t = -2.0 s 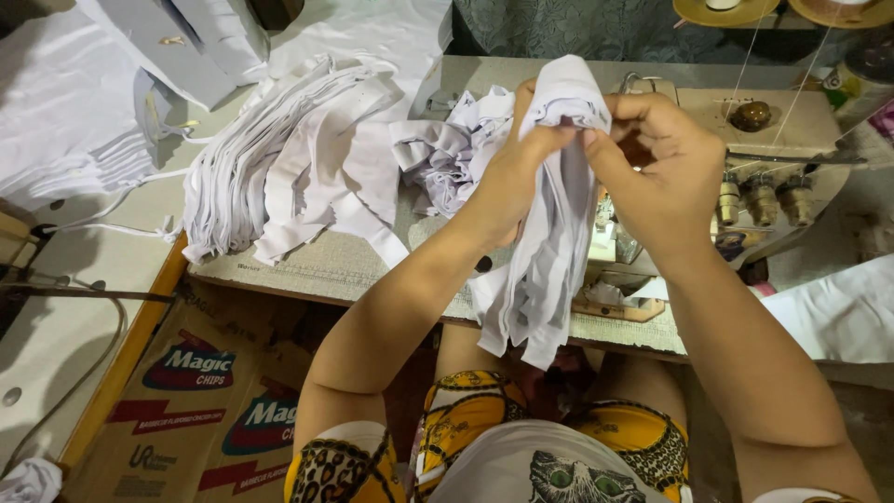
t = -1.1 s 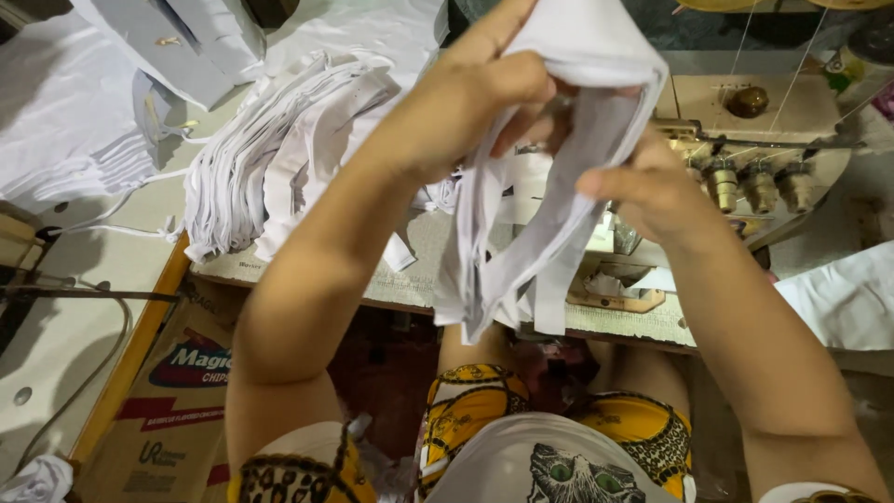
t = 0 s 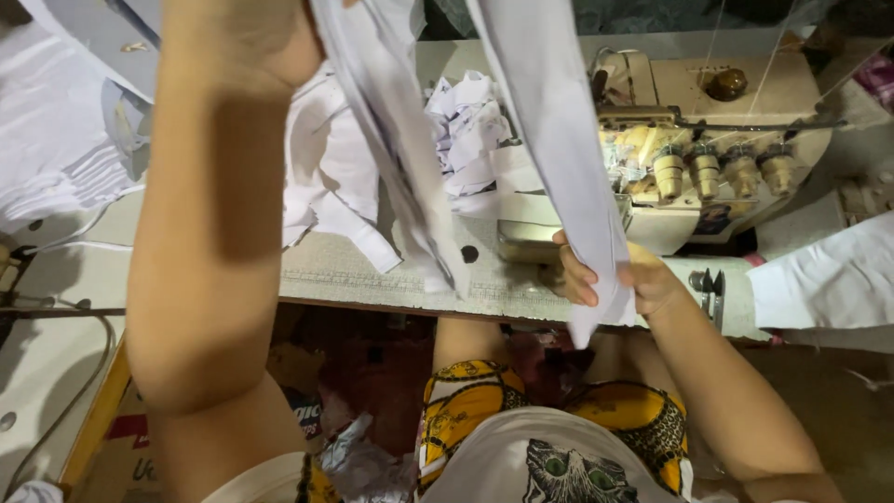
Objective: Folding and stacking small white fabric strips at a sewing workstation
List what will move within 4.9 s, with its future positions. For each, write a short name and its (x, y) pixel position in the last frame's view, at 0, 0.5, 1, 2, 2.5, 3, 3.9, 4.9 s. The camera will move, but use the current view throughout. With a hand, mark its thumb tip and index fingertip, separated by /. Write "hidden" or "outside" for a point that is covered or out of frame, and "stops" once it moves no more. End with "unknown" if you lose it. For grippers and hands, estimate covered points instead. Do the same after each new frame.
bundle of long white fabric strips: (538, 98) (504, 89) (399, 138) (441, 283) (401, 278) (433, 289) stops
right hand: (621, 279)/(559, 245) (629, 229)/(551, 252) (660, 289)/(655, 256) (666, 313)/(662, 292) (631, 320)/(627, 302) (643, 314)/(647, 289) (653, 320)/(664, 312) (655, 306)/(652, 306)

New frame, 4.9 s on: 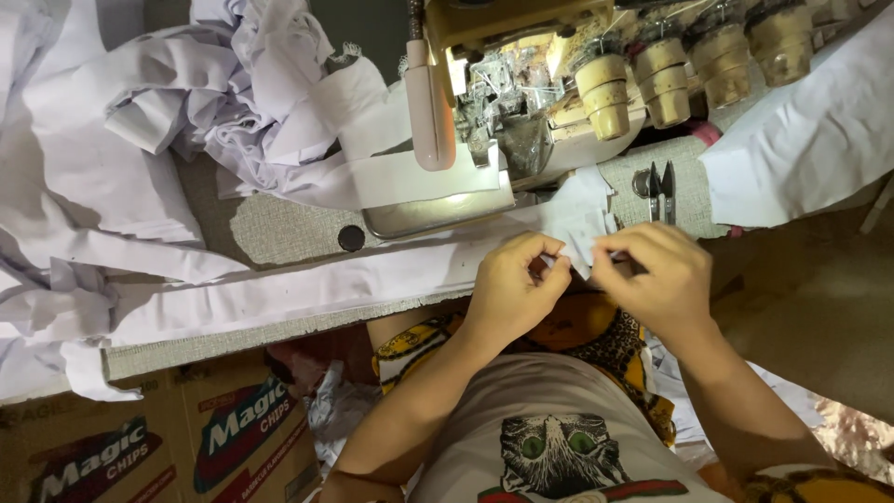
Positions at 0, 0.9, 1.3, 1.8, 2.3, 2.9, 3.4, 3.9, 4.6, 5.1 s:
short white fabric strip: (576, 254) (510, 282) (484, 284) (430, 183) (429, 180) (439, 210) (453, 205) (412, 189) (360, 157) (369, 160)
left hand: (563, 260)/(565, 255) (486, 296)/(488, 261) (484, 295)/(471, 281) (441, 175)/(428, 166) (440, 177)/(429, 170) (439, 204)/(422, 209) (452, 214)/(457, 197) (475, 215)/(462, 162) (470, 195)/(419, 121) (544, 265)/(562, 250)
right hand: (598, 244)/(594, 246) (564, 260)/(571, 267) (544, 259)/(550, 254) (505, 156)/(513, 140) (505, 169)/(514, 150) (509, 190)/(526, 183) (501, 205)/(499, 176) (492, 168)/(541, 197) (589, 198)/(601, 215) (610, 237)/(611, 217)

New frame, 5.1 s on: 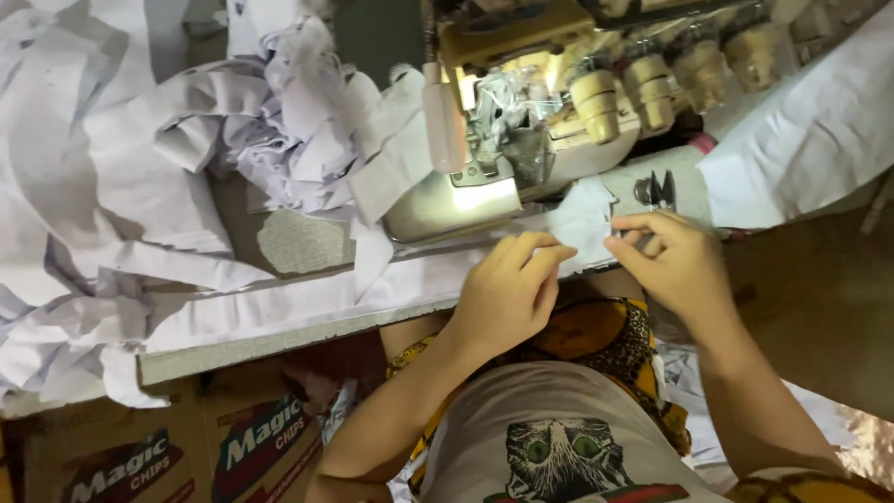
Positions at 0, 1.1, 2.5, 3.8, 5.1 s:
short white fabric strip: hidden (586, 247) (435, 220) (428, 205) (428, 205)
left hand: (553, 267)/(569, 253) (593, 256)/(582, 255) (493, 266)/(486, 208) (577, 269)/(572, 268) (575, 255)/(572, 262)
right hand: (616, 242)/(616, 223) (610, 259)/(601, 250) (554, 185)/(557, 161) (619, 244)/(616, 227) (605, 259)/(601, 255)

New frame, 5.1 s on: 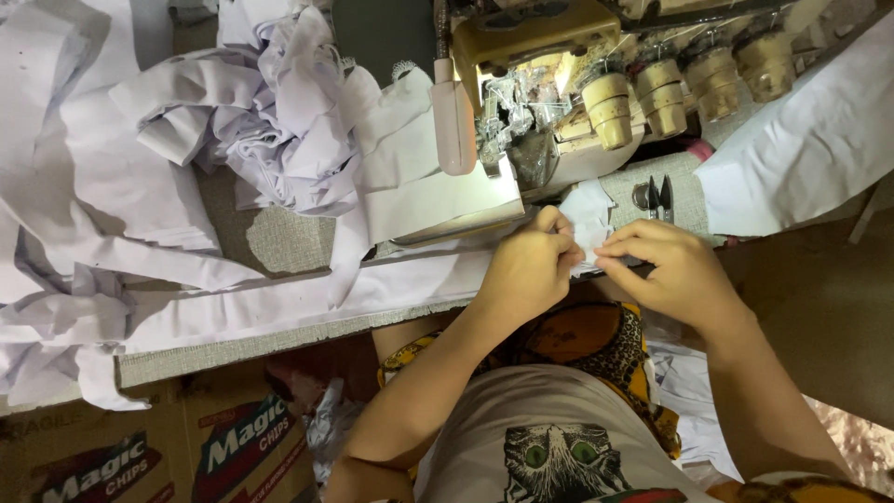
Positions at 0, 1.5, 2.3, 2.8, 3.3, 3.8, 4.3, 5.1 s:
short white fabric strip: (584, 249) (551, 298) (461, 334) (428, 232) (444, 221) (439, 210) (446, 204) (449, 207)
left hand: (574, 255)/(570, 262) (561, 262)/(559, 262) (429, 294)/(465, 286) (439, 211)/(433, 219) (411, 214)/(437, 213) (444, 200)/(427, 206) (447, 200)/(424, 197) (465, 223)/(463, 174)
right hand: (603, 260)/(600, 255) (577, 288)/(563, 279) (547, 271)/(536, 290) (526, 208)/(512, 215) (532, 188)/(527, 182) (518, 169)/(517, 154) (521, 190)/(528, 177) (514, 182)/(536, 190)

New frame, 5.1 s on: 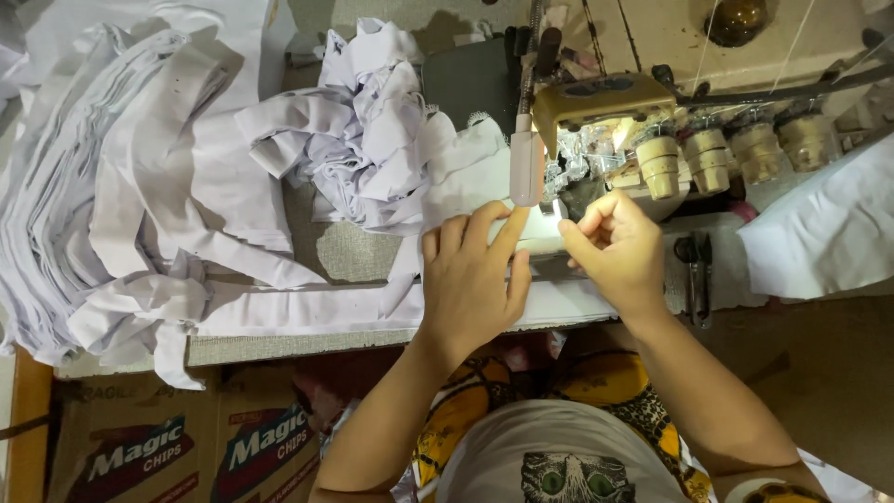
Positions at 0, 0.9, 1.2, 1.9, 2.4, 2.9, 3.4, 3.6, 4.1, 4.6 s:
short white fabric strip: (521, 231) (491, 188) (475, 189) stops
short white fabric strip: hidden hidden hidden (627, 291) (631, 293) (588, 309) (520, 244) (515, 240) (512, 247) (508, 245)
left hand: (521, 252)/(523, 210) (520, 248)/(486, 190) (592, 305)/(609, 298) (636, 306)/(622, 302) (627, 303)/(617, 305) (600, 305)/(614, 303) (478, 240)/(474, 236) (477, 230)/(466, 221) (468, 245)/(469, 251) (455, 277)/(472, 240)
right hand: (565, 222)/(585, 231) (675, 273)/(676, 266) (641, 300)/(651, 289) (655, 298)/(660, 267) (649, 296)/(657, 285) (642, 301)/(622, 276) (573, 227)/(582, 228) (567, 223)/(577, 221) (580, 244)/(567, 253) (570, 258)/(560, 249)

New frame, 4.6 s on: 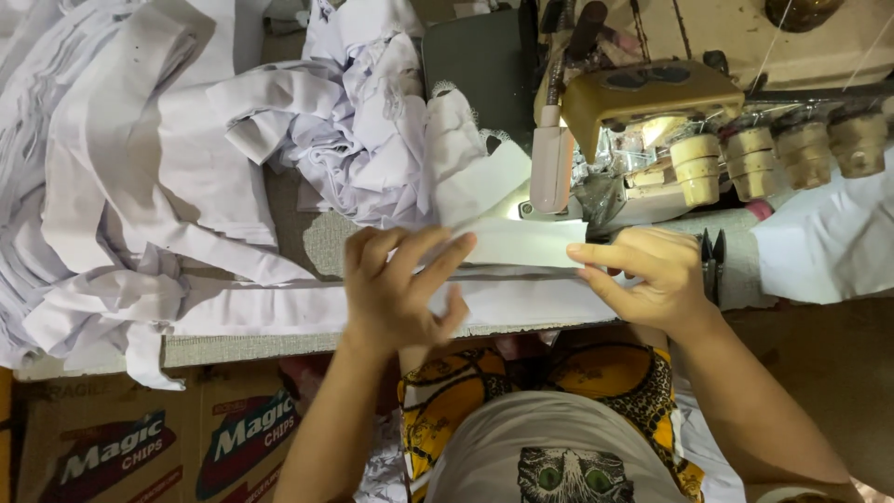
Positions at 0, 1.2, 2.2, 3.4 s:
short white fabric strip: (514, 243) (498, 226) stops
left hand: (456, 279)/(476, 239) (464, 277)/(458, 238) (396, 253)/(418, 249) (511, 321)/(501, 317)
right hand: (582, 259)/(571, 249) (646, 297)/(643, 294) (660, 294)/(649, 295) (620, 309)/(627, 300)

